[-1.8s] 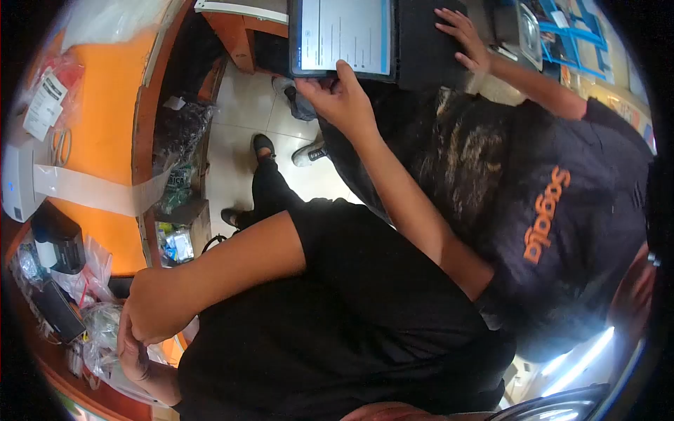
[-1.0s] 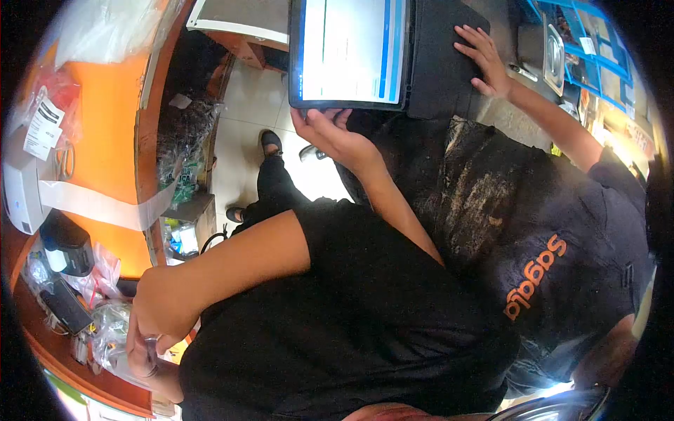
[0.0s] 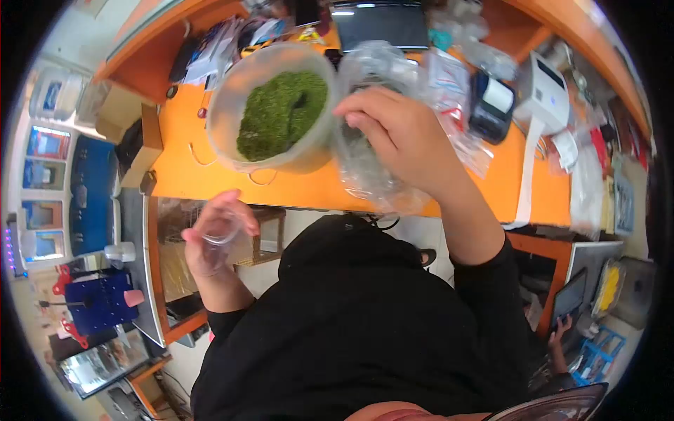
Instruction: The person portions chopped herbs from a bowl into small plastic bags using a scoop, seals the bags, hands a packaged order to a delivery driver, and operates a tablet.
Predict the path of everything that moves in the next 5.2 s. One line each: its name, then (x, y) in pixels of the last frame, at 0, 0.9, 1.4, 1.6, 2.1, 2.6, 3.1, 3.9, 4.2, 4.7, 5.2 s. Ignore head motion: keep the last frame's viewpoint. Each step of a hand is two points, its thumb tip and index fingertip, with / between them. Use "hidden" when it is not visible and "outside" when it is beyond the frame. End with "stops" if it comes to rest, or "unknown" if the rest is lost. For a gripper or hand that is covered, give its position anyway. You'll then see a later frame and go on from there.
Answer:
black long-handled scoop: (296, 114) (256, 111) (292, 86) (286, 70) (269, 122) hidden hidden (271, 130) stops
small clear zip bag: (219, 238) (158, 144) (199, 113) (219, 112) (236, 115) (238, 107) (280, 149) hidden hidden hidden hidden
small clear zip bag: hidden hidden hidden hidden hidden hidden hidden hidden (477, 157) (387, 139) (276, 153)
left hand: (182, 241)/(238, 188) (155, 156)/(132, 136) (211, 116)/(170, 88) (237, 118)/(195, 81) (252, 120)/(211, 77) (235, 106)/(214, 76) (271, 123)/(276, 118) (378, 100)/(378, 78) (373, 99)/(364, 65) (394, 163)/(391, 158) (282, 179)/(285, 184)
right hand: (355, 121)/(346, 113) (247, 117)/(261, 128) (299, 62)/(297, 79) (305, 45)/(296, 57) (253, 121)/(243, 113) (252, 126)/(260, 100) (297, 127)/(302, 117) (471, 117)/(462, 112) (482, 162)/(481, 160) (404, 140)/(408, 129) (280, 199)/(293, 170)

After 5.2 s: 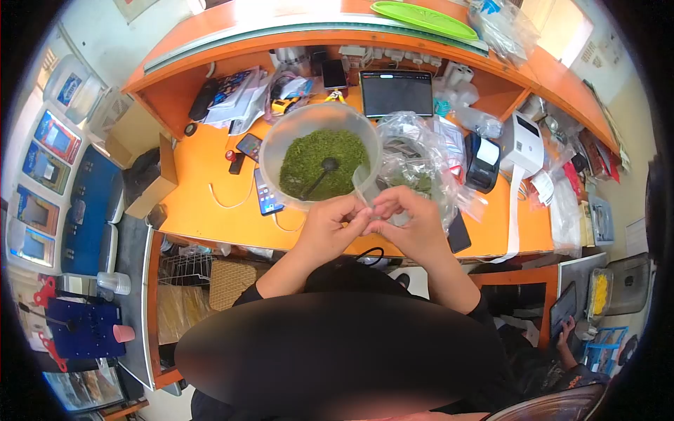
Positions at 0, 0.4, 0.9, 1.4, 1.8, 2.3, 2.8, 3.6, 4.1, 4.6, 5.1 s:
black long-handled scoop: (319, 178) (319, 178) (319, 178) (318, 174) (317, 171) (368, 146) (372, 156) hidden hidden hidden hidden
small clear zip bag: (363, 189) (339, 202) (289, 267) (211, 197) (225, 170) (269, 150) (318, 157) (323, 156) (322, 181) (376, 187) hidden
left hand: (366, 211)/(364, 216) (337, 219)/(331, 228) (286, 242)/(317, 216) (192, 193)/(204, 162) (227, 181)/(187, 149) (288, 162)/(241, 117) (331, 169)/(294, 120) (321, 150)/(297, 121) (307, 159)/(311, 156) (369, 178)/(372, 176) (413, 157)/(404, 130)
right hand: (367, 226)/(380, 203) (357, 205)/(358, 196) (310, 248)/(299, 240) (313, 153)/(303, 146) (305, 179)/(305, 181) (369, 131)/(365, 134) (368, 155)/(364, 153) (324, 175)/(331, 167) (337, 157)/(336, 152) (386, 179)/(384, 177) (477, 191)/(475, 189)

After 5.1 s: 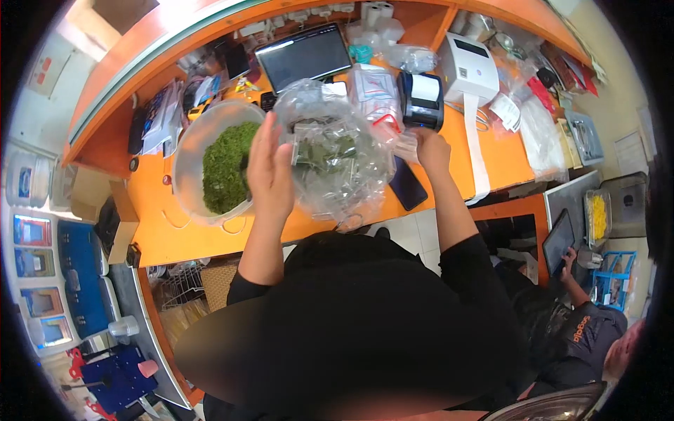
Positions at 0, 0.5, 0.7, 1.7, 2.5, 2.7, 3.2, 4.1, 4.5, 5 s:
black long-handled scoop: hidden hidden (242, 174) (242, 174) (242, 174) (242, 174) (232, 157) (244, 173) (253, 143) (250, 154)
small clear zip bag: (403, 145) (400, 141) (359, 152) (230, 241) (206, 302) (190, 285) (150, 239) (161, 198) (166, 195) (198, 179)
left hand: (286, 143)/(270, 116) (295, 146)/(285, 120) (168, 47)/(134, 35) (247, 250)/(257, 260) (194, 280)/(214, 248) (179, 274)/(203, 238) (145, 259)/(129, 214) (170, 207)/(128, 183) (179, 197)/(135, 177) (216, 185)/(171, 152)
right hand: (417, 137)/(415, 135) (406, 137)/(407, 134) (353, 147)/(351, 139) (243, 265)/(243, 247) (218, 278)/(209, 276) (207, 216)/(185, 215) (220, 169)/(227, 165) (219, 180)/(234, 186) (233, 130)/(235, 146) (214, 168)/(217, 167)

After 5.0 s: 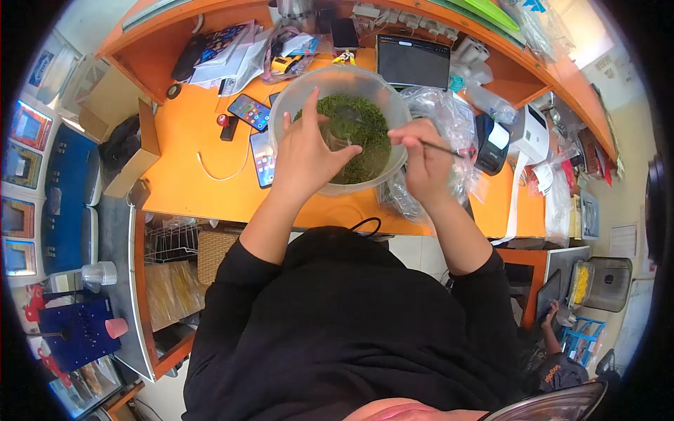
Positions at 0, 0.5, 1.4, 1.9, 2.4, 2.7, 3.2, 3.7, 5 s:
black long-handled scoop: (405, 137) (389, 139) (365, 143) stops
small clear zip bag: (335, 134) (337, 137) (424, 195) (474, 175) hidden hidden hidden hidden hidden
left hand: (352, 150)/(313, 88) (350, 146)/(320, 86) (411, 181)/(413, 175) (467, 160)/(467, 137) (467, 184)/(470, 151) (449, 196)/(447, 171) (459, 206)/(456, 183) (455, 211)/(453, 188) (455, 193)/(460, 180)
right hand: (404, 136)/(393, 136) (379, 154)/(372, 142) (432, 188)/(429, 183) (487, 166)/(478, 158) (443, 113)/(443, 105) (428, 114)/(432, 101) (443, 89)/(439, 62) (462, 107)/(456, 100) (508, 162)/(515, 153)

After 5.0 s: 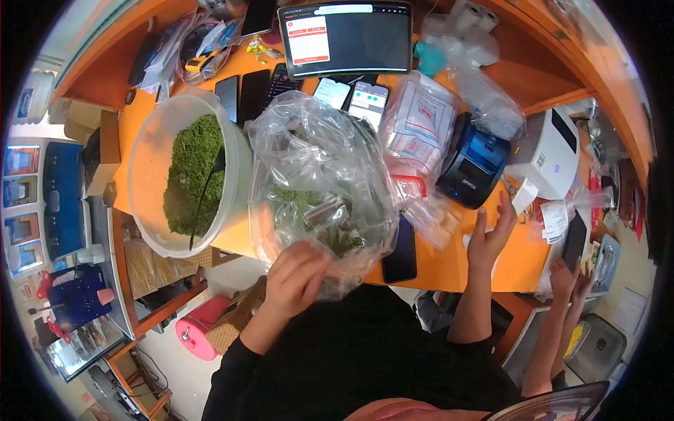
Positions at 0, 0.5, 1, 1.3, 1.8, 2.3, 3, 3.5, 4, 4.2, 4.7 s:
black long-handled scoop: (204, 192) (204, 192) (204, 192) (204, 192) (204, 192) (204, 192) (204, 192) (204, 192) (204, 192) (204, 192) (181, 176)
small clear zip bag: hidden hidden hidden hidden (444, 227) (437, 253) (381, 329) (260, 324) (135, 336) (127, 313) (82, 248)
left hand: (325, 267)/(327, 257) (264, 240)/(266, 244) (276, 229)/(278, 236) (276, 223)/(279, 230) (251, 215)/(261, 221) (346, 289)/(344, 293) (378, 323)/(370, 323) (253, 324)/(244, 326) (124, 342)/(151, 299) (115, 318)/(142, 276) (72, 272)/(81, 210)
right hand: (484, 208)/(502, 194) (389, 125)/(382, 107) (353, 86)/(325, 60) (354, 83)/(337, 59) (445, 223)/(446, 221) (442, 256)/(443, 250) (385, 351)/(393, 332) (285, 341)/(281, 345) (141, 337)/(135, 333) (132, 306)/(120, 302) (160, 197)/(169, 193)

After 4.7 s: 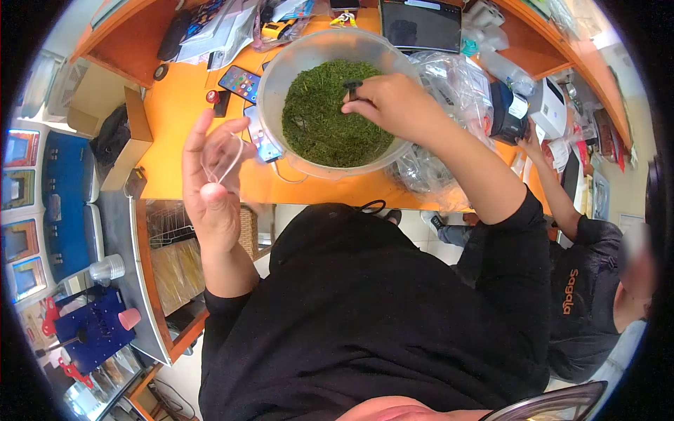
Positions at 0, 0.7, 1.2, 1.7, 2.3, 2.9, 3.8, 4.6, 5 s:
black long-handled scoop: (352, 97) (377, 93) (406, 111) (351, 128) stops
small clear zip bag: (224, 158) (266, 104) (333, 101) (333, 107) (429, 154) (485, 163) hidden hidden hidden
small clear zip bag: hidden hidden hidden hidden hidden hidden (507, 164) (414, 159) (353, 246)
left hand: (214, 191)/(208, 112) (289, 114)/(217, 64) (360, 117)/(306, 51) (359, 113)/(302, 53) (421, 128)/(420, 119) (476, 149)/(477, 147) (503, 171)/(499, 170) (401, 185)/(394, 189) (363, 220)/(385, 166)
right hand: (353, 104)/(358, 103) (380, 76)/(372, 91) (397, 117)/(397, 110) (386, 127)/(376, 110) (450, 135)/(449, 128) (494, 162)/(490, 155) (516, 168)/(517, 163) (429, 177)/(434, 170) (384, 222)/(377, 213)

